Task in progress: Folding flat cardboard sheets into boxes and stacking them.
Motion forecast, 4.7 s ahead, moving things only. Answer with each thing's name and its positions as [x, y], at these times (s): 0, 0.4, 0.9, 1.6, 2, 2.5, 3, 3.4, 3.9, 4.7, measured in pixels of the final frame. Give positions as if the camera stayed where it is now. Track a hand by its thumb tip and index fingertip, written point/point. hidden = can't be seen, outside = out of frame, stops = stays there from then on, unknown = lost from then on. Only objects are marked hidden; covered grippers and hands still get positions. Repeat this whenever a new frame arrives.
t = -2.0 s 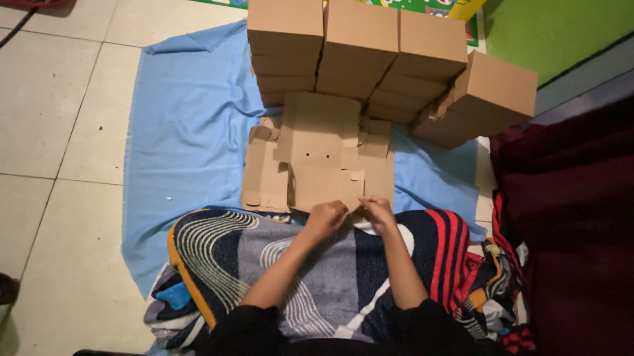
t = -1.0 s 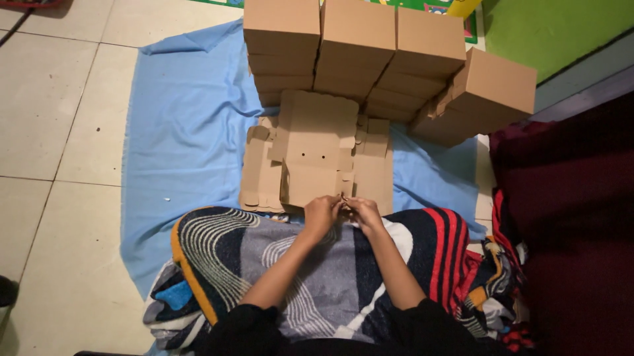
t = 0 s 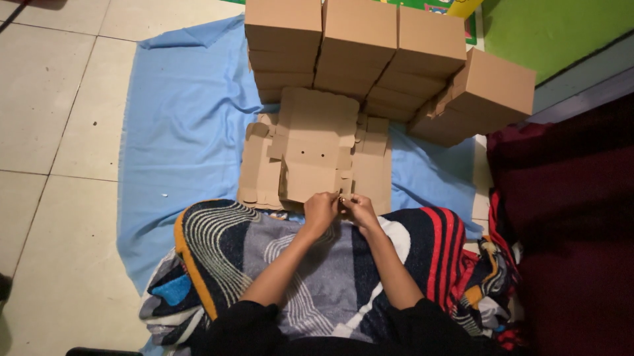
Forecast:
brown foldable cardboard box: [314, 154] [315, 155] [316, 156] [315, 155] [313, 154] [314, 155] [309, 165] [299, 172] [308, 168] [318, 163]
left hand: [335, 200]/[339, 196] [337, 201]/[339, 198] [336, 200]/[336, 197] [334, 200]/[335, 195] [335, 199]/[336, 193] [330, 191]/[330, 200] [330, 175]/[323, 165] [320, 169]/[320, 157] [328, 176]/[332, 168] [333, 191]/[333, 188]
right hand: [343, 200]/[342, 199] [343, 200]/[342, 197] [348, 199]/[345, 196] [347, 201]/[346, 197] [345, 201]/[345, 197] [334, 188]/[341, 177] [328, 201]/[339, 167] [317, 208]/[325, 174] [338, 190]/[344, 186] [346, 188]/[347, 189]

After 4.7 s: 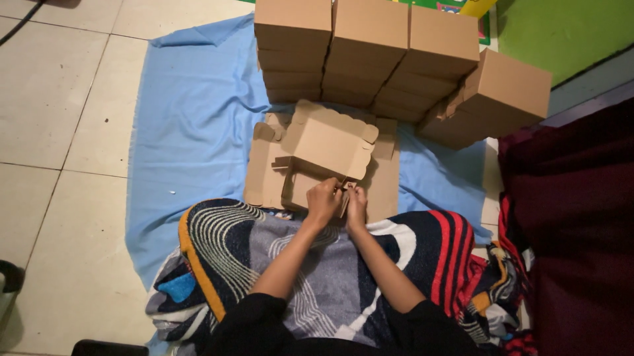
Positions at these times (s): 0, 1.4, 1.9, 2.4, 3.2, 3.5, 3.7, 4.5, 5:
brown foldable cardboard box: [323, 162] [321, 164] [321, 164] [319, 164] [345, 159] [348, 161] [348, 168] [377, 190] [376, 196]
left hand: [338, 191]/[338, 187] [338, 193]/[341, 190] [338, 194]/[340, 191] [340, 191]/[340, 190] [309, 171]/[294, 166] [311, 180]/[310, 175] [320, 182]/[313, 176] [337, 200]/[342, 185] [338, 206]/[345, 185]
right hand: [351, 188]/[351, 189] [355, 184]/[356, 184] [353, 187]/[355, 185] [346, 184]/[347, 185] [361, 183]/[369, 180] [381, 177]/[390, 176] [378, 178]/[383, 173] [343, 181]/[344, 168] [372, 171]/[380, 169]

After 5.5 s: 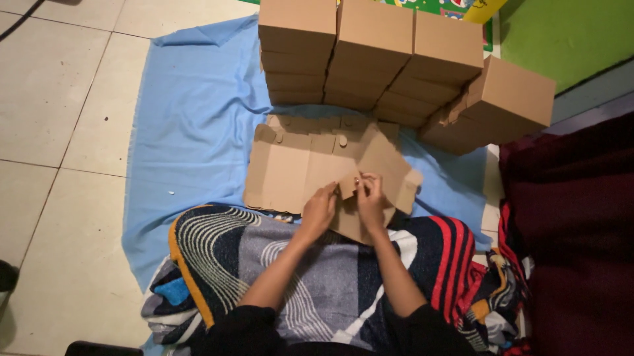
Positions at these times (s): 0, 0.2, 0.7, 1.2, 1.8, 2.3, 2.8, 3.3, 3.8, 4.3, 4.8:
brown foldable cardboard box: [372, 188] [369, 178] [360, 177] [364, 178] [362, 181] [360, 181] [360, 180] [358, 180] [355, 179] [340, 184] [321, 187]
left hand: [333, 198]/[335, 185] [330, 196]/[327, 185] [321, 189]/[322, 188] [323, 186]/[325, 186] [324, 190]/[327, 190] [323, 190]/[327, 190] [330, 189]/[327, 191] [328, 193]/[327, 187] [316, 189]/[318, 172] [327, 176]/[320, 173] [349, 197]/[344, 196]
right hand: [360, 180]/[365, 175] [349, 188]/[352, 177] [340, 194]/[335, 184] [342, 191]/[338, 185] [337, 192]/[338, 189] [334, 195]/[337, 192] [336, 197]/[336, 191] [347, 197]/[342, 185] [395, 176]/[412, 162] [380, 180]/[379, 167] [362, 190]/[362, 187]

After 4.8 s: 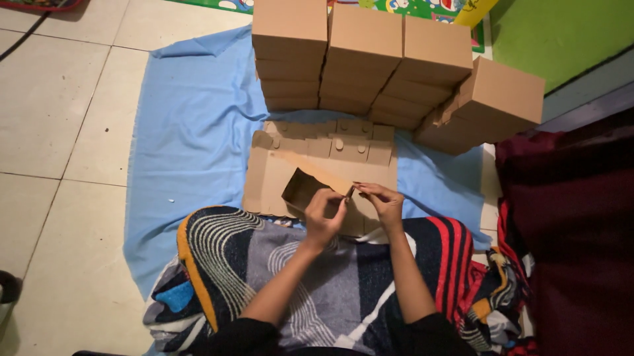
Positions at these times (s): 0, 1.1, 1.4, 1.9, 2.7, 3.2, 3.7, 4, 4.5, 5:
brown foldable cardboard box: [319, 191] [318, 185] [318, 185] [315, 185] [349, 194] [356, 196] [363, 196] stops
left hand: [347, 200]/[342, 199] [344, 199]/[347, 194] [344, 199]/[348, 194] [344, 200]/[348, 193] [313, 187]/[311, 174] [326, 189]/[328, 184] [336, 192]/[339, 192] [332, 189]/[338, 188] [333, 188]/[340, 186] [344, 194]/[348, 194]
right hand: [360, 193]/[360, 190] [355, 195]/[353, 191] [354, 196]/[353, 192] [356, 196]/[358, 196] [392, 181]/[398, 176] [334, 206]/[337, 200] [348, 199]/[351, 197] [357, 199]/[358, 201] [363, 197]/[364, 199] [356, 195]/[355, 196]

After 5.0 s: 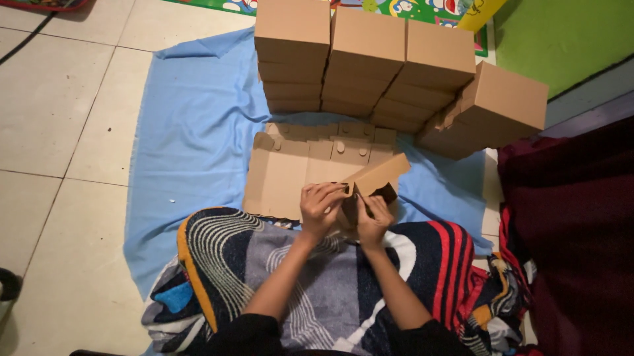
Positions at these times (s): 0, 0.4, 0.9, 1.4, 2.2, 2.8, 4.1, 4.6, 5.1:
brown foldable cardboard box: [368, 195] [368, 194] [364, 194] [364, 194] [355, 195] [350, 188] [349, 191] [359, 195] [356, 191]
left hand: [346, 194]/[349, 195] [342, 192]/[345, 194] [344, 197]/[345, 197] [343, 199]/[342, 197] [329, 194]/[326, 189] [323, 187]/[317, 183] [316, 184]/[319, 164] [330, 191]/[334, 177] [326, 207]/[332, 174]
right hand: [358, 196]/[357, 196] [356, 198]/[353, 197] [356, 201]/[356, 200] [352, 202]/[351, 197] [363, 201]/[373, 184] [387, 199]/[388, 184] [378, 194]/[377, 185] [402, 175]/[395, 172] [389, 183]/[388, 180]

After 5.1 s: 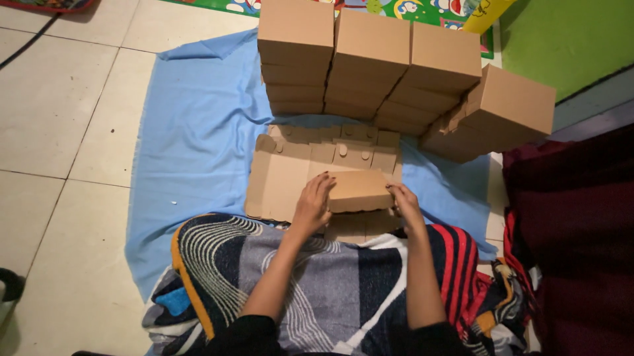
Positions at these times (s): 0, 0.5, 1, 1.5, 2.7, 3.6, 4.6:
brown foldable cardboard box: [358, 196] [357, 195] [358, 197] [360, 199] [348, 190] [342, 193] [339, 193]
left hand: [327, 211]/[333, 179] [320, 198]/[329, 172] [318, 199]/[329, 175] [323, 203]/[334, 180] [317, 207]/[319, 168] [323, 203]/[308, 181] [319, 199]/[302, 193]
right hand: [391, 187]/[389, 185] [387, 207]/[391, 173] [381, 191]/[380, 166] [385, 198]/[390, 179] [371, 194]/[378, 177] [369, 198]/[377, 191] [363, 199]/[370, 194]

